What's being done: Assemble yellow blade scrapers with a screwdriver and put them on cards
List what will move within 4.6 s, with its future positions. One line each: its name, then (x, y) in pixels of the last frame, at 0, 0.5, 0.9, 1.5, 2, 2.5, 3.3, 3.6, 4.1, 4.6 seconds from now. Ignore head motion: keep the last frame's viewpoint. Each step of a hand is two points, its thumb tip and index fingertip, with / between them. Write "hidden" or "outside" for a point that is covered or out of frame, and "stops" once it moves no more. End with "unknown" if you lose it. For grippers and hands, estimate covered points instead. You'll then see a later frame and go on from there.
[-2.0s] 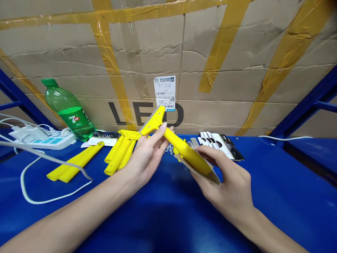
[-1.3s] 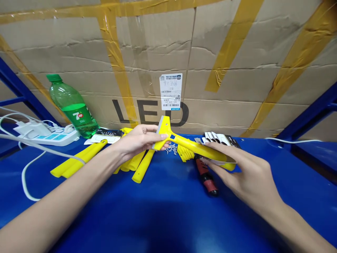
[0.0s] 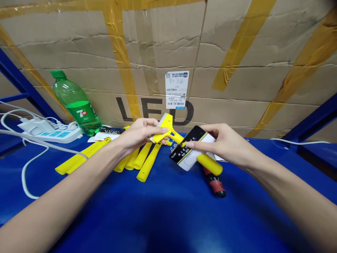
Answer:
assembled yellow blade scraper: (189, 147) (192, 163) (194, 165) (195, 166) (175, 150) (177, 145) (170, 149) (146, 136) (93, 145) (98, 157)
black and white packaging card: (192, 148) (188, 155) (182, 157) (187, 138) (196, 127) (195, 136) (194, 144) (172, 132) (114, 127) (117, 138)
left hand: (172, 130)/(161, 132) (179, 137)/(174, 143) (178, 132)/(175, 136) (176, 119)/(181, 124) (193, 150)/(184, 143) (190, 147)/(189, 140) (182, 159)/(177, 150) (153, 139)/(152, 136) (99, 141)/(95, 139) (101, 145)/(96, 141)
right hand: (187, 147)/(188, 143) (187, 144)/(193, 147) (189, 165)/(178, 143) (190, 142)/(187, 131) (197, 130)/(198, 123) (199, 137)/(195, 124) (196, 141)/(194, 138) (172, 134)/(174, 126) (115, 122)/(114, 123) (113, 130)/(111, 131)

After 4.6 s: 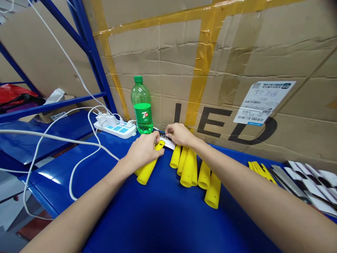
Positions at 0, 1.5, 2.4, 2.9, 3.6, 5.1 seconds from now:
yellow scraper handle: (215, 185) (215, 185) (264, 177) (300, 194) (266, 166) (333, 202)
left hand: (161, 148)/(158, 144) (192, 152)/(189, 148) (210, 160)/(198, 146) (275, 168)/(246, 158) (293, 176)/(263, 169) unknown
right hand: (168, 134)/(165, 135) (229, 148)/(223, 152) (248, 155)/(254, 153) (290, 175)/(281, 152) (293, 174)/(306, 191) outside

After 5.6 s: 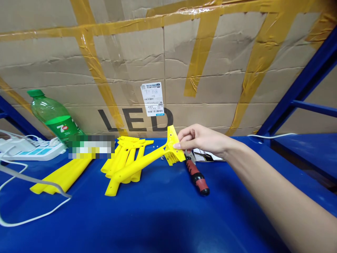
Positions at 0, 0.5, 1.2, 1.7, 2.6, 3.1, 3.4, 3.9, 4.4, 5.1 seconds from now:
yellow scraper handle: (147, 159) (153, 165) (151, 152) (152, 154) (149, 154) (147, 153) (147, 152) (146, 153) (146, 155) (142, 153)
silver metal blade: hidden hidden hidden hidden (172, 148) (168, 146) (165, 149) (164, 152) (163, 154) (159, 152)
right hand: (173, 154)/(178, 148) (173, 160)/(177, 156) (189, 147)/(186, 144) (188, 153)/(185, 148) (173, 150)/(177, 147) (166, 146)/(170, 143) (161, 152)/(167, 148) (157, 151)/(162, 146) (157, 156)/(163, 150) (179, 151)/(176, 147)

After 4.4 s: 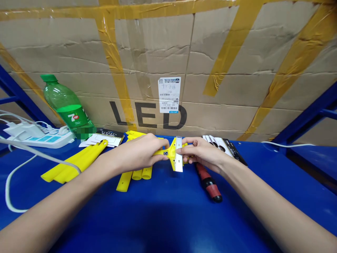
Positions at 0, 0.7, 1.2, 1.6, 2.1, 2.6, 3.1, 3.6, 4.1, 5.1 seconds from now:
yellow blade clamp plate: hidden hidden hidden hidden (190, 146) (191, 145) (188, 139) (190, 139) (195, 138) (179, 148)
left hand: (167, 157)/(167, 151) (162, 155)/(160, 150) stops
right hand: (173, 155)/(178, 149) (191, 152)/(188, 147) (195, 152)/(186, 145) (193, 149)/(186, 140) (195, 151)/(188, 144) (196, 149)/(190, 148) (192, 143)/(190, 136) (195, 142)/(195, 142) (196, 143)/(196, 139) (176, 147)/(180, 141)

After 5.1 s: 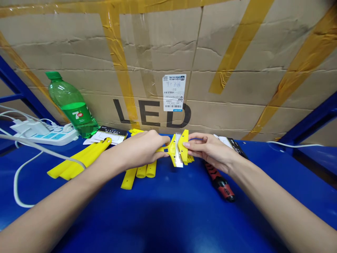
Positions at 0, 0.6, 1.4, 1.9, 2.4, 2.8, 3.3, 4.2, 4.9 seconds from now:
yellow scraper handle: (161, 149) (163, 148) (162, 150) (139, 151) (137, 151) (136, 151) (136, 151) hidden (149, 159)
silver metal blade: (178, 151) (184, 156) (187, 151) (161, 148) (158, 149) (156, 149) (157, 149) hidden (171, 160)
yellow blade clamp plate: (184, 146) (179, 152) (181, 150) (156, 149) (153, 149) (151, 150) (152, 149) hidden (166, 158)
left hand: (167, 154)/(164, 150) (170, 153)/(169, 149) (171, 155)/(179, 151) (148, 153)/(152, 152) unknown
right hand: (181, 146)/(185, 139) (177, 155)/(178, 145) (179, 154)/(178, 147) (180, 151)/(177, 149) (173, 145)/(170, 146) (174, 143)/(168, 145) (173, 149)/(165, 153) (174, 154)/(169, 155) (169, 148)/(175, 144)

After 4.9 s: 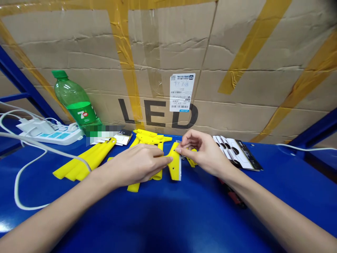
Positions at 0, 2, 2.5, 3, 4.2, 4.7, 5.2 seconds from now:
yellow scraper handle: (157, 161) hidden (154, 154) (154, 155) hidden (168, 154) (165, 153)
silver metal blade: (180, 163) hidden (175, 150) (176, 155) (189, 155) (190, 156) (187, 152)
yellow blade clamp plate: (174, 161) hidden (170, 155) (170, 155) (183, 155) (184, 155) (181, 152)
right hand: (178, 151)/(184, 146) (185, 158)/(183, 161) (177, 160)/(178, 171) (187, 159)/(193, 165) (183, 162)/(184, 157) (184, 159)/(187, 158) (182, 157)/(182, 153)

